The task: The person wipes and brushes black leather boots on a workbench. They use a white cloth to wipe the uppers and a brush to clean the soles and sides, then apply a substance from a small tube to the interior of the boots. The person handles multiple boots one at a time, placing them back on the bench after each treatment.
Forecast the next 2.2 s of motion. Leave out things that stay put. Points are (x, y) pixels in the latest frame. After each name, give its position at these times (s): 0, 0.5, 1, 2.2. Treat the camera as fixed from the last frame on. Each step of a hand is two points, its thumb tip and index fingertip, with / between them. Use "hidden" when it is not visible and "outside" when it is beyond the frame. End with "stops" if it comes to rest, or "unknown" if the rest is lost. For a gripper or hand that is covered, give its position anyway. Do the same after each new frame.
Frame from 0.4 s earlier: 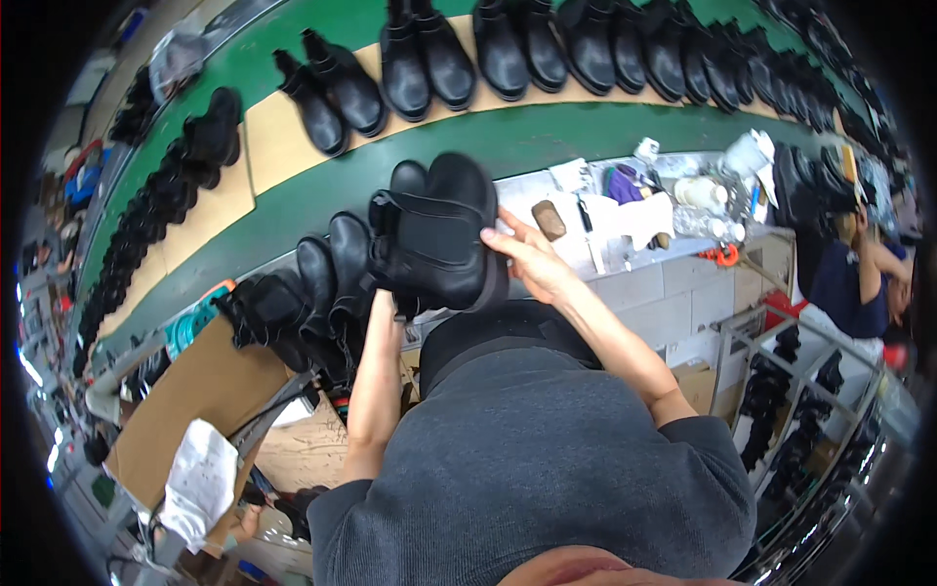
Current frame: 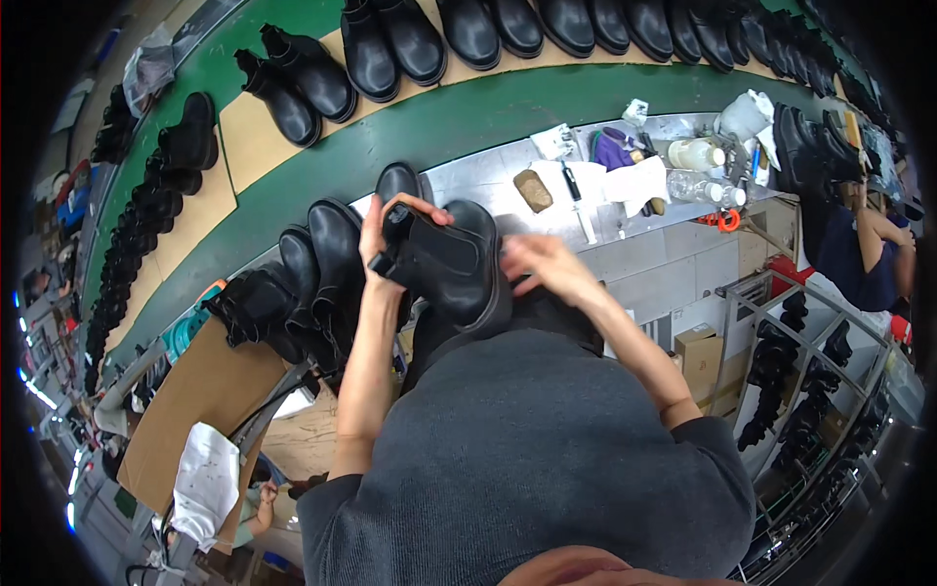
thin black and white brush: (572, 188) (558, 196) (509, 236) (534, 242)
small stained white cloth: (553, 142) (510, 145) (431, 185) (450, 179)
left hand: (369, 194)/(427, 209) (403, 168)/(439, 167) (425, 189)/(425, 172) (445, 181)/(441, 167)
right hand: (507, 246)/(505, 243) (565, 224)/(578, 213) (544, 271)/(529, 240) (578, 266)/(560, 248)

